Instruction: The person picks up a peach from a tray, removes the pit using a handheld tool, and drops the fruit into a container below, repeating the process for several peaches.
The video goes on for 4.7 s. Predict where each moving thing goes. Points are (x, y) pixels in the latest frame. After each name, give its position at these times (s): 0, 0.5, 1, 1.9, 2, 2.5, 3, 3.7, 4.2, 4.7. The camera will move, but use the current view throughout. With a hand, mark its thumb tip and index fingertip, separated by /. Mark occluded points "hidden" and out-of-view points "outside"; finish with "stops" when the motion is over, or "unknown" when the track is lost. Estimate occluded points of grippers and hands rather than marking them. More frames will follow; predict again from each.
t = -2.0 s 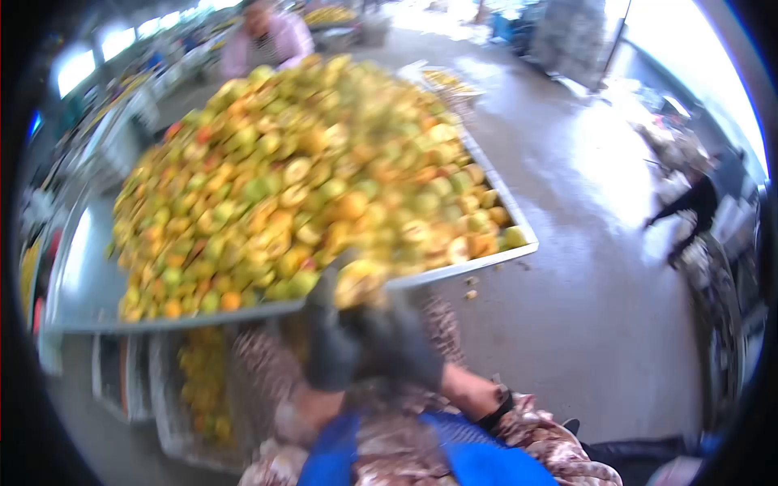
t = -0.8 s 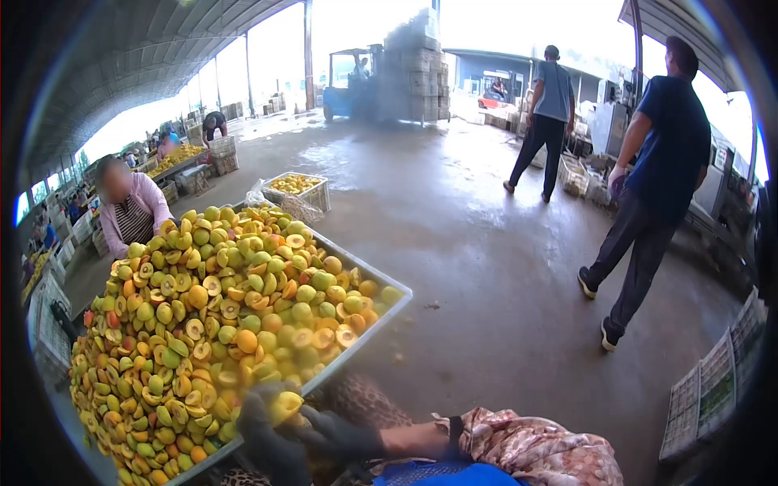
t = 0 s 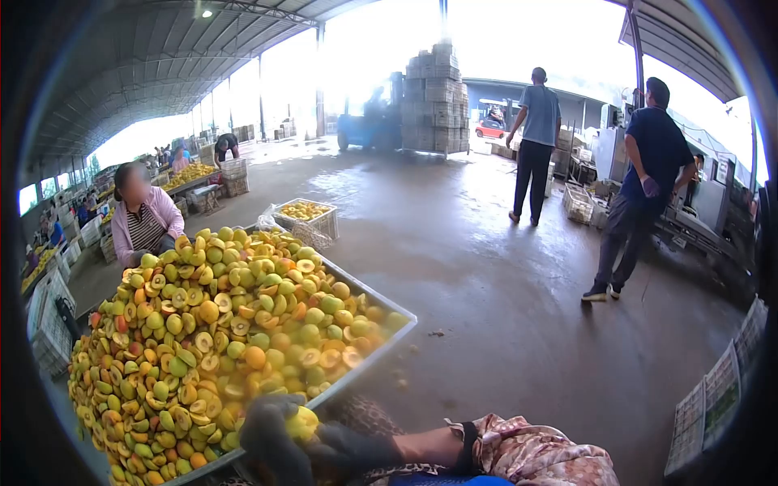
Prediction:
wooden-handled pitting tool: hidden hidden hidden hidden hidden (293, 420) (296, 421) (306, 467) (332, 462) (319, 447)
yellow peach half: (301, 424) (290, 451) (275, 452) hidden hidden hidden hidden hidden hidden hidden
orange peach half: (254, 357) (254, 357) (254, 357) (259, 383) (260, 387) (265, 406) (273, 411) (205, 441) hidden hidden
left hand: (272, 409)/(287, 414) (261, 428)/(281, 437) (253, 434)/(269, 442) (268, 352)/(255, 348) (255, 351)/(251, 349) (247, 406)/(257, 394) (264, 406)/(274, 400) (176, 437)/(194, 430) (229, 355)/(216, 338) (249, 368)/(242, 353)
right hand: (308, 455)/(287, 438) (298, 472)/(285, 471) (290, 483)/(280, 480) (326, 442)/(336, 449) (331, 440)/(339, 446) (289, 431)/(284, 424) (287, 430)/(288, 426) (315, 466)/(315, 466) (336, 465)/(335, 464) (336, 468)/(342, 466)

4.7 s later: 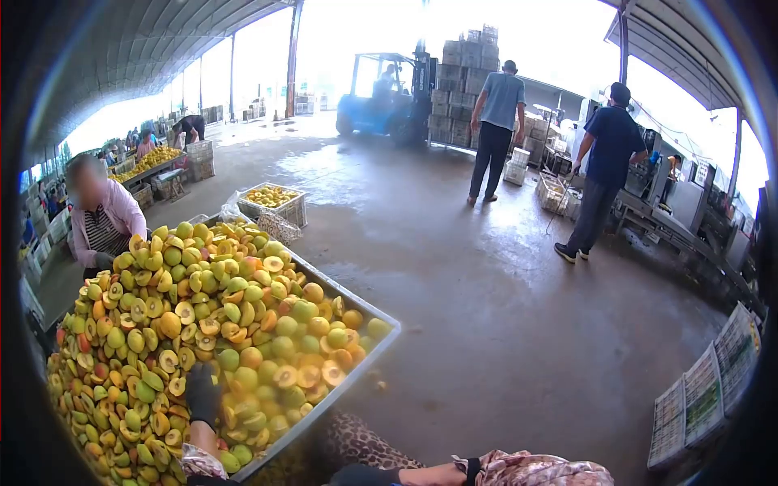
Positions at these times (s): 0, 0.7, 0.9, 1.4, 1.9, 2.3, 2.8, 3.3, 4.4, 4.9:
wooden-handled pitting tool: (312, 484) (286, 464) (289, 460) (293, 469) outside outside outside outside (249, 425) (281, 476)
yellow-orange peach half: hidden (246, 455) (260, 463) (271, 481) outside outside outside hidden hidden hidden
orange peach half: hidden hidden hidden hidden hidden hidden hidden hidden (237, 462) (255, 476)
left hand: (220, 390)/(210, 373) (228, 459)/(229, 435) (243, 468)/(244, 445) outside/(258, 467) outside/(260, 482) outside unknown
right hand: outside (284, 480)/(277, 469) (288, 479)/(281, 466) (283, 480)/(281, 477) outside outside outside outside (249, 447)/(245, 437) (270, 481)/(272, 485)

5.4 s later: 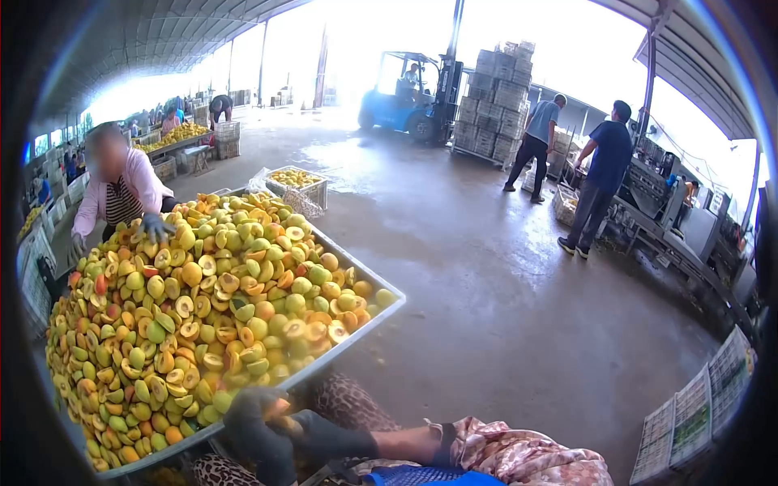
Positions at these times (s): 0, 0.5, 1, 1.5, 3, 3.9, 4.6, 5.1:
wooden-handled pitting tool: (289, 424) (285, 446) (289, 437) (284, 429) (272, 412) hidden (268, 415) (269, 412)
orange peach half: (277, 408) (181, 442) hidden hidden hidden hidden hidden hidden
orange peach half: (191, 273) (191, 273) (191, 273) (201, 286) (253, 398) (271, 426) (242, 426) (230, 428)
left hand: (259, 398)/(270, 408) (150, 429)/(167, 424) (196, 309)/(177, 287) (205, 295)/(199, 277) (227, 389)/(243, 384) (245, 392)/(265, 409) (239, 428)/(233, 412) (228, 430)/(220, 417)
right hand: (274, 436)/(267, 436) (290, 472)/(284, 468) (290, 447)/(288, 444) (297, 439)/(299, 440) (260, 419)/(261, 421) (293, 459)/(273, 449) (279, 417)/(282, 412) (271, 419)/(286, 422)

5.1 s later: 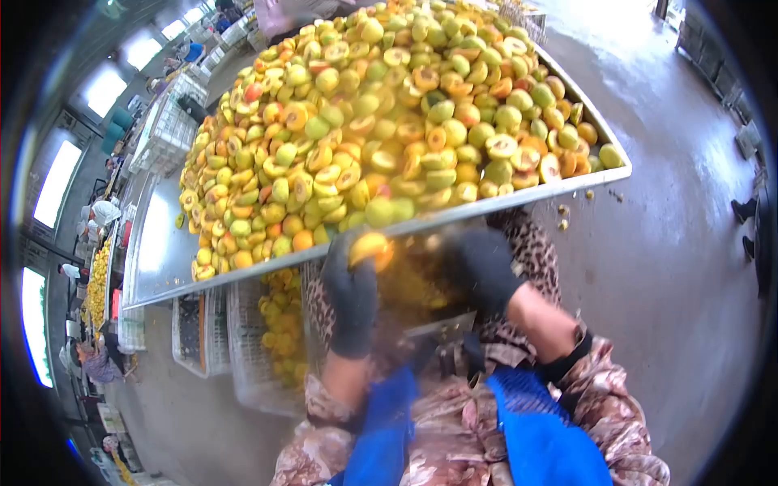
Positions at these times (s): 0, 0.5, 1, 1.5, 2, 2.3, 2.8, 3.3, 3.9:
wooden-handled pitting tool: (432, 243) hidden hidden hidden (403, 258) (384, 233) (384, 244) (390, 252) (404, 309)
orange peach half: hidden hidden (440, 81) (339, 108) (312, 217) (332, 220) (358, 218) (375, 230) (397, 305)
left hand: (366, 255)/(363, 235) (330, 176)/(307, 140) (441, 87)/(438, 76) (324, 101)/(338, 95) (274, 214)/(304, 187) (303, 213)/(332, 187) (328, 212)/(353, 203) (343, 211)/(372, 207) (355, 260)/(391, 280)
right hand: (430, 253)/(447, 261) (438, 283)/(446, 286) (450, 254)/(451, 260) (447, 266)/(448, 271) (385, 276)/(389, 271) (373, 250)/(374, 246) (364, 261)/(360, 251) (375, 245)/(371, 261) (367, 320)/(354, 301)

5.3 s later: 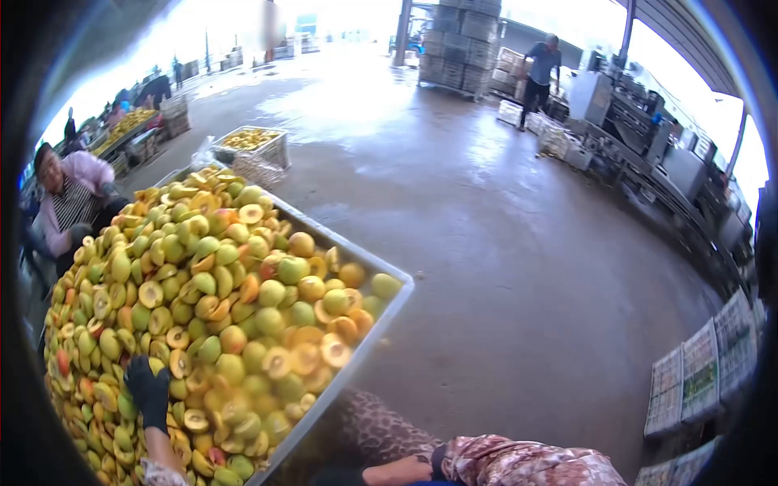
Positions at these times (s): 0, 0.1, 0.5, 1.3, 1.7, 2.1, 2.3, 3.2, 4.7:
yellow peach half: hidden hidden (166, 435) outside outside outside outside outside hidden
left hand: (161, 373)/(142, 357) (187, 389)/(166, 369) (154, 443)/(152, 420) outside outside outside outside outside (122, 393)/(104, 388)
right hand: outside outside outside outside outside outside outside outside (345, 485)/(324, 472)

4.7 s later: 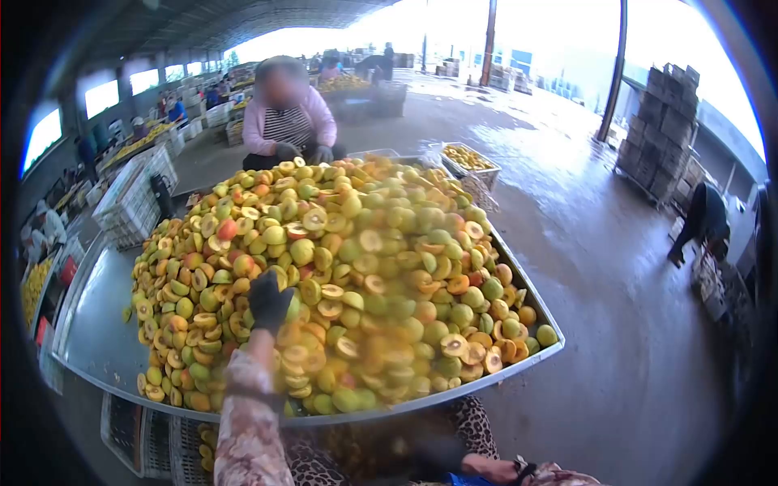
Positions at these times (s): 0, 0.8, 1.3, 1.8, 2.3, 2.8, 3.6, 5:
wooden-handled pitting tool: hidden (373, 424) (372, 445) (366, 445) (367, 452) (379, 435) (380, 451) (370, 431)
red-blushed orange peach half: hidden (341, 427) (352, 434) (347, 437) (349, 437) (363, 432) (374, 441) hidden
left hand: (294, 290)/(276, 276) (310, 421)/(338, 407) (319, 424)/(347, 413) (314, 422)/(340, 413) (312, 418)/(342, 417) (329, 418)/(362, 414) (354, 428)/(371, 424) (215, 340)/(202, 321)
right hand: (413, 457)/(406, 439) (370, 442)/(370, 428) (370, 458)/(366, 460) (360, 460)/(363, 448) (362, 469)/(361, 453) (373, 447)/(370, 422) (373, 460)/(363, 449) (387, 439)/(366, 417)

